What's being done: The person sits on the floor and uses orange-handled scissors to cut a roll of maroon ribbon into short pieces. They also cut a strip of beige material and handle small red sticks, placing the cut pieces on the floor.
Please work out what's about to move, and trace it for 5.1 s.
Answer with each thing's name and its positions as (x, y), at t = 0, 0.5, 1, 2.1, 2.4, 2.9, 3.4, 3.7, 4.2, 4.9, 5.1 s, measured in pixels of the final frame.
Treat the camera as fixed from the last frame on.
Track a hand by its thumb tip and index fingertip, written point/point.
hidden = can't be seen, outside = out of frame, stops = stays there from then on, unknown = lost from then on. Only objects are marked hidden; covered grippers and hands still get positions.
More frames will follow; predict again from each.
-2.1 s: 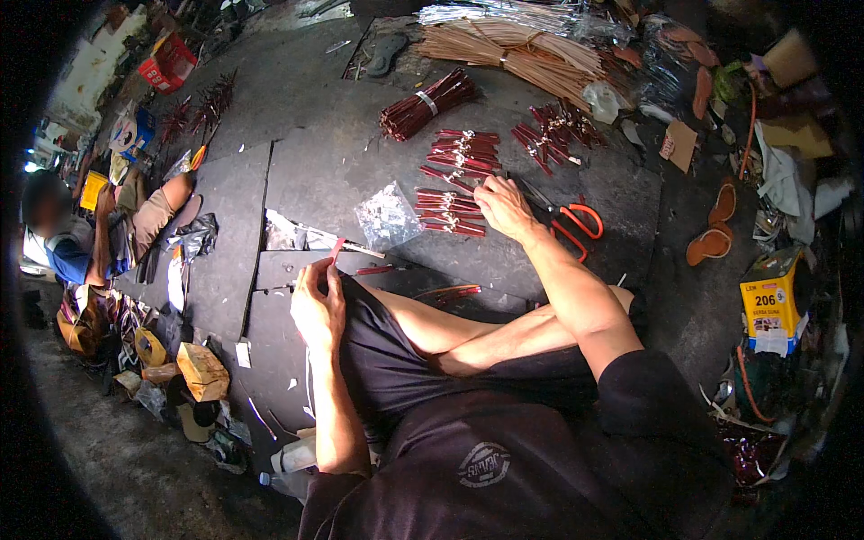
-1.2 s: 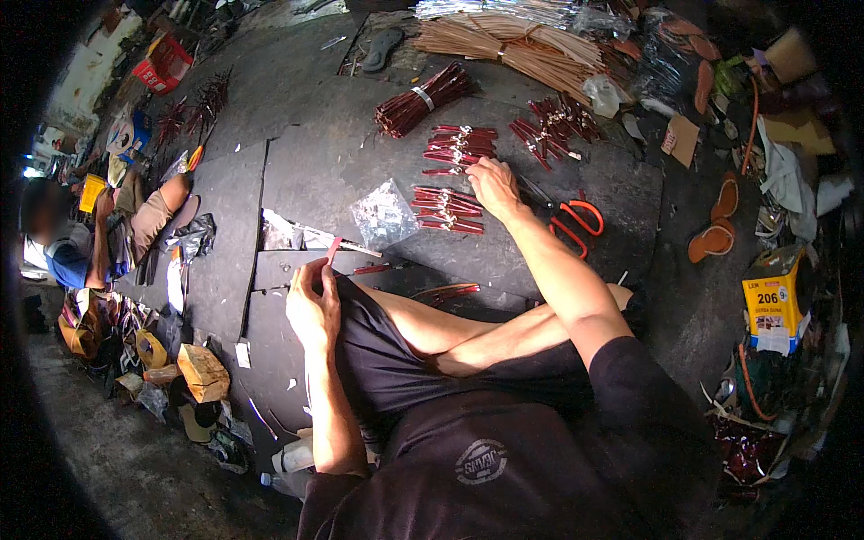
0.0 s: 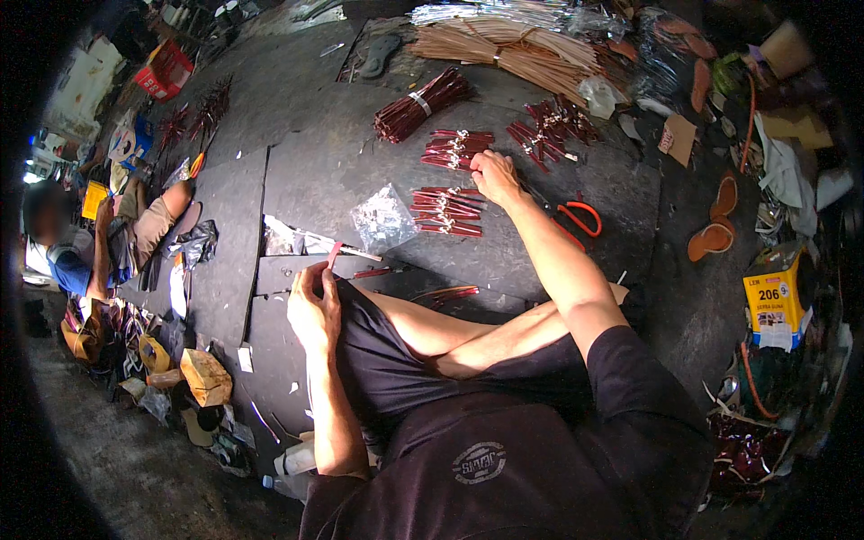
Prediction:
right hand: (475, 175)/(476, 170) (475, 175)/(479, 167) (475, 185)/(480, 178) (483, 179)/(483, 173) (474, 168)/(473, 163) (483, 159)/(484, 155) (483, 172)/(484, 169) (487, 155)/(488, 150) (481, 162)/(483, 160) (479, 149)/(480, 143) (476, 160)/(475, 156)

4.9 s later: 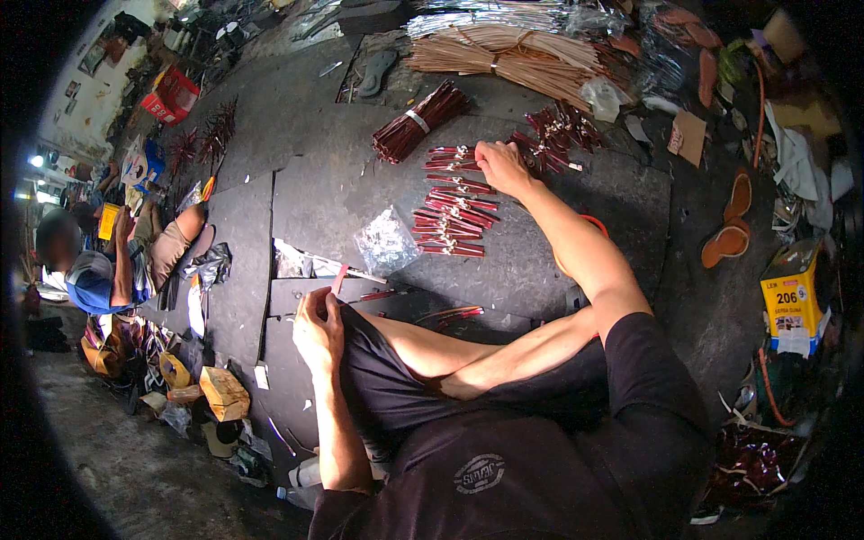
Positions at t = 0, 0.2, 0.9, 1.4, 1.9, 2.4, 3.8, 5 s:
left hand: (330, 295)/(328, 293) (330, 295)/(329, 292) (332, 295)/(329, 293) (332, 295)/(329, 293) (337, 295)/(331, 291) (448, 243)/(450, 245) (337, 285)/(331, 266) (533, 358)/(523, 337)
right hand: (479, 165)/(479, 159) (476, 176)/(475, 173) (487, 157)/(488, 152) (479, 167)/(481, 159) (445, 185)/(445, 174) (468, 250)/(449, 184) (633, 358)/(646, 331) (699, 451)/(697, 452)

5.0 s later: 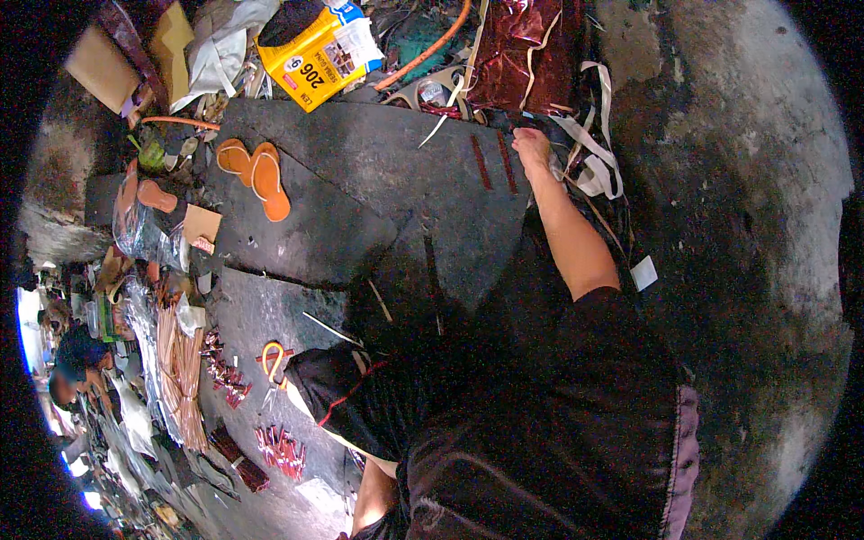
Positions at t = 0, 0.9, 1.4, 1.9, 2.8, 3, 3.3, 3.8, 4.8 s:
wide maroon ribbon with beige edge: (551, 67) (551, 67) (551, 67) (551, 67) (551, 67) (551, 67) (551, 67) (534, 86) (446, 80)
shiny maroon scrap strip: hidden hidden (556, 52) (539, 48) (429, 259) (451, 243) hidden hidden hidden
left hand: (381, 403)/(370, 404) (382, 402)/(364, 401) (385, 415)/(363, 411) (357, 516)/(334, 515) (390, 411)/(356, 399) (396, 397)/(361, 384) (397, 400)/(359, 387) (395, 404)/(354, 392) (381, 414)/(330, 405)
right hand: (514, 128)/(517, 129) (521, 41)/(518, 46) (586, 38)/(577, 41) (558, 37)/(558, 36) (423, 252)/(431, 249) (437, 230)/(447, 227) (487, 144)/(506, 137) (531, 121)/(549, 117) (445, 68)/(451, 52)

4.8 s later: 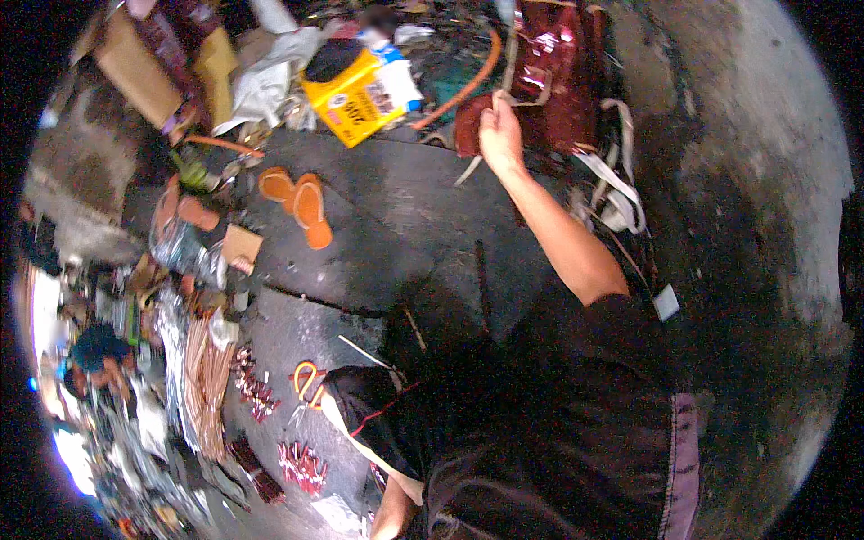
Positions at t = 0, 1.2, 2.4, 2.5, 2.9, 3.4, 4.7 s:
wide maroon ribbon with beige edge: (489, 121) (315, 528) outside outside (245, 525) (180, 426) outside
left hand: (408, 433)/(358, 422) outside/(311, 537) outside outside (239, 539)/(227, 525) (166, 444)/(161, 426) unknown
right hand: (488, 111)/(493, 96) (372, 240)/(384, 240) (459, 286)/(467, 265) (453, 287)/(468, 268) (416, 278)/(420, 244) (427, 282)/(424, 254) (418, 267)/(405, 251)

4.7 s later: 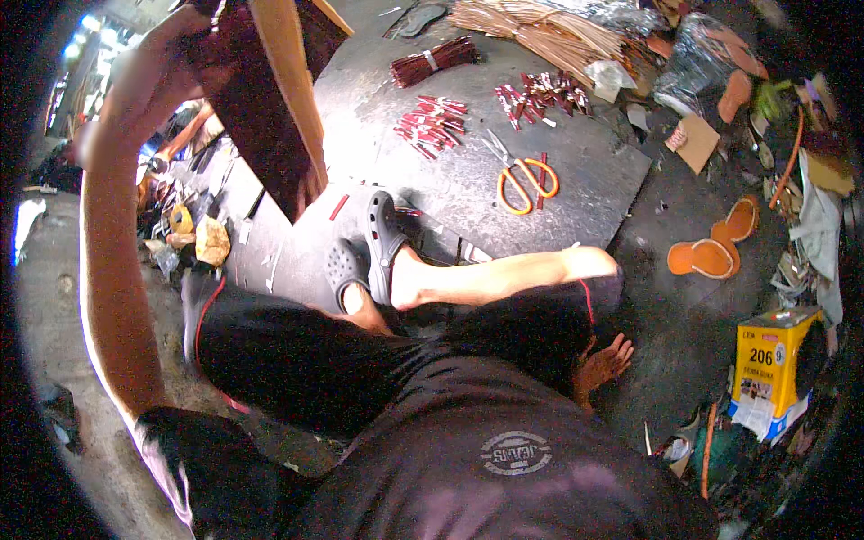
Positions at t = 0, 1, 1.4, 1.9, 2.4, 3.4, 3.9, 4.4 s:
orange-handled scissors: (518, 175) (518, 175) (516, 177) (516, 172) (370, 141) (390, 78) (389, 103) (394, 220)
wide maroon ribbon with beige edge: (274, 94) (220, 119) (240, 118) (302, 109) (319, 144) (355, 151) (344, 126) (308, 101)
left hand: (195, 16)/outside (190, 110)/(200, 97) (201, 94)/(221, 79) (269, 90)/(292, 79) (285, 121)/(298, 98) (334, 145)/(352, 135) (318, 125)/(335, 112) (292, 113)/(302, 91)
right hand: (602, 339)/(623, 334) (649, 284)/(657, 281) (524, 198)/(538, 177) (516, 190)/(521, 185) (362, 176)/(375, 163) (372, 98)/(387, 103) (367, 130)/(386, 121) (402, 251)/(399, 238)

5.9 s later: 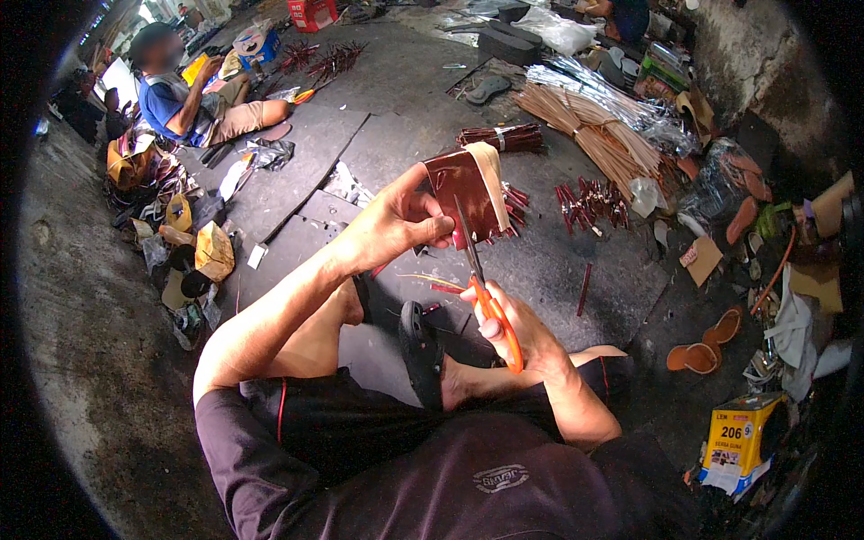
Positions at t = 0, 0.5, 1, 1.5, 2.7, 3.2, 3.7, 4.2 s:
wide maroon ribbon with beige edge: (468, 193) (470, 199) (476, 209) (481, 206) (480, 206) (483, 204) (477, 194) (481, 206)
right hand: (483, 322)/(472, 302) (494, 328)/(474, 317) (481, 334)/(476, 319) (489, 324)/(474, 317) (485, 324)/(481, 312) (485, 322)/(483, 308) stops

